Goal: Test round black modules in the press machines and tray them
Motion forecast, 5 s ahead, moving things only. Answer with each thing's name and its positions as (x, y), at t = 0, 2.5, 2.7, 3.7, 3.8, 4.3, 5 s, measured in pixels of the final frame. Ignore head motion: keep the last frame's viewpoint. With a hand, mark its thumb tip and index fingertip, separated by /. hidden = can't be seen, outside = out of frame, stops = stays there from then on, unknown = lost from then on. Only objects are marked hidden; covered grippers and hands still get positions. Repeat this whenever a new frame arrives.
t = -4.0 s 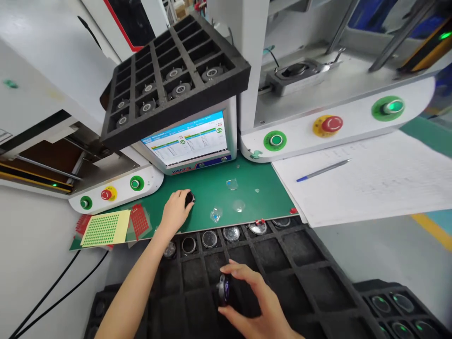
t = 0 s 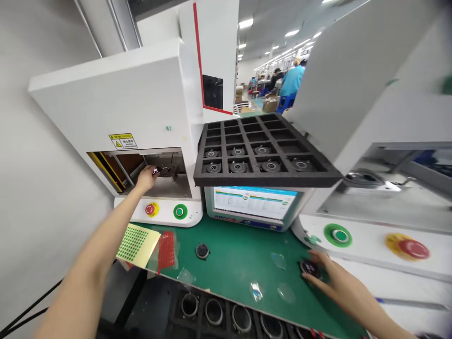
round black watch module: (310, 269) (357, 170) (365, 177) (365, 177) (365, 177) hidden hidden
round black watch module: (154, 171) (171, 165) (164, 166) hidden hidden hidden hidden
round black watch module: (203, 250) (203, 250) (203, 250) (216, 334) outside outside outside
left hand: (161, 173)/(160, 167) (173, 158)/(169, 157) (185, 216)/(190, 215) outside/(227, 332) outside outside outside
right hand: (307, 271)/(305, 259) (350, 168)/(353, 163) (270, 222)/(273, 221) (242, 325)/(238, 321) outside outside outside

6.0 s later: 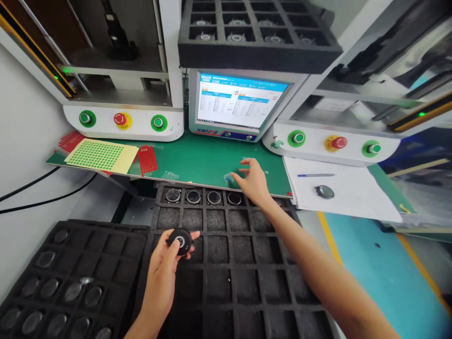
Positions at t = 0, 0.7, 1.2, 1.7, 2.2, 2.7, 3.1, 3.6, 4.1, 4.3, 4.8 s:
round black watch module: (179, 242) (200, 248) (203, 253) (163, 223) (170, 218) stops
round black watch module: (324, 191) (324, 191) (324, 191) (324, 191) (324, 191) (324, 191) (342, 181) (228, 240) (215, 244) (215, 246) (215, 248)
clear film with blue tab: (230, 179) (207, 269) (202, 259) hidden hidden hidden hidden hidden hidden hidden hidden
left hand: (181, 235)/(185, 236) (189, 242)/(204, 236) (205, 257)/(211, 243) (167, 226)/(166, 222) (173, 231)/(176, 224) (334, 206)/(336, 199) (352, 188)/(352, 178) (266, 251)/(255, 247) (221, 247)/(218, 242) stops
right hand: (234, 171)/(240, 163) (215, 259)/(227, 242) (210, 254)/(225, 238) (225, 238)/(233, 235) (221, 244)/(226, 239) (221, 235)/(222, 229) (224, 231)/(226, 229) (244, 235)/(241, 231) (226, 249)/(234, 245) (225, 249)/(234, 243) (224, 248)/(234, 235)

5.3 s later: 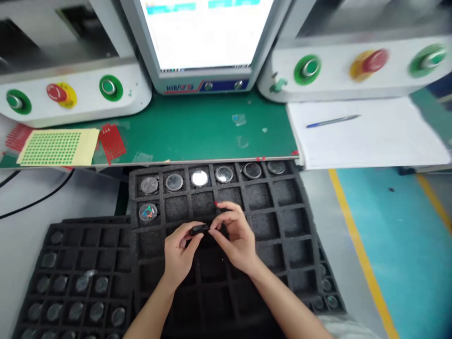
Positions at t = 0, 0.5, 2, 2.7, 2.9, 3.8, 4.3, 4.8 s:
round black watch module: (200, 229) (200, 226) (188, 227) (169, 260) (168, 274) (154, 306) (165, 301) (187, 272)
clear film with blue tab: (239, 120) (239, 120) (239, 120) (202, 268) (196, 310) (199, 300) (206, 294) (217, 303)
left hand: (202, 231)/(205, 226) (204, 234)/(201, 223) (192, 230)/(190, 222) (181, 265)/(173, 251) (194, 279)/(180, 274) (189, 319)/(170, 307) (199, 300)/(182, 301) (185, 271)/(194, 255)
right hand: (213, 230)/(217, 224) (213, 228)/(218, 228) (242, 101)/(249, 96) (212, 250)/(202, 221) (210, 292)/(186, 296) (220, 331)/(249, 328) (210, 313)/(236, 282) (229, 299)/(252, 268)

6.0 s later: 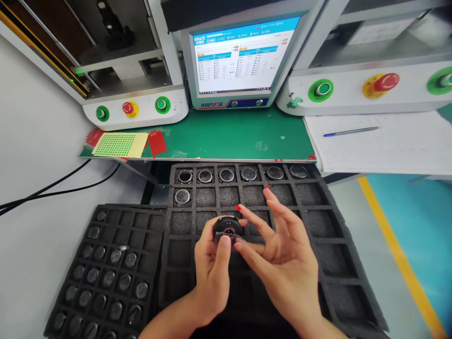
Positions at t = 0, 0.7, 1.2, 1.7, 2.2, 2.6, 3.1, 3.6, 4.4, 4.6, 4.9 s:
round black watch module: (228, 231) (229, 232) (223, 230) (206, 197) stops
round black watch module: (100, 216) (100, 216) (100, 216) (100, 216) (100, 216) (100, 216) (100, 216) (90, 216) (210, 244) (214, 242) (218, 241)
left hand: (226, 230)/(236, 225) (226, 230)/(236, 225) (222, 228)/(231, 221) (202, 202)/(205, 199) (191, 212)/(191, 202) (107, 241)/(103, 240) (104, 225)/(99, 223) (101, 207)/(98, 208) (201, 243)/(211, 228) (210, 238)/(221, 228) (222, 244)/(227, 232)
right hand: (239, 239)/(268, 205) (242, 238)/(263, 206) (239, 232)/(269, 207) (240, 209)/(244, 203) (245, 210)/(251, 210) (242, 215)/(254, 223) (237, 215)/(253, 224) (237, 213)/(249, 220) (230, 239)/(239, 233) (231, 246)/(240, 245) (234, 251)/(236, 258)

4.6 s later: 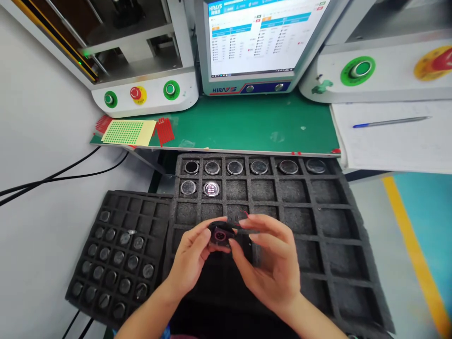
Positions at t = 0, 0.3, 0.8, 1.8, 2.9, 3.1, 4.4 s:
round black watch module: (220, 234) (224, 234) (225, 237) (229, 238) (225, 238) (228, 239) (226, 236)
left hand: (216, 230)/(227, 220) (227, 236)/(234, 224) (229, 242)/(234, 222) (230, 246)/(236, 219) (219, 247)/(227, 219) (222, 253)/(228, 219) (219, 247)/(226, 216)
right hand: (237, 239)/(248, 240) (241, 244)/(243, 252) (238, 246)/(237, 260) (243, 236)/(240, 241) (237, 246)/(231, 251) (239, 244)/(234, 251) (234, 247)/(228, 250)

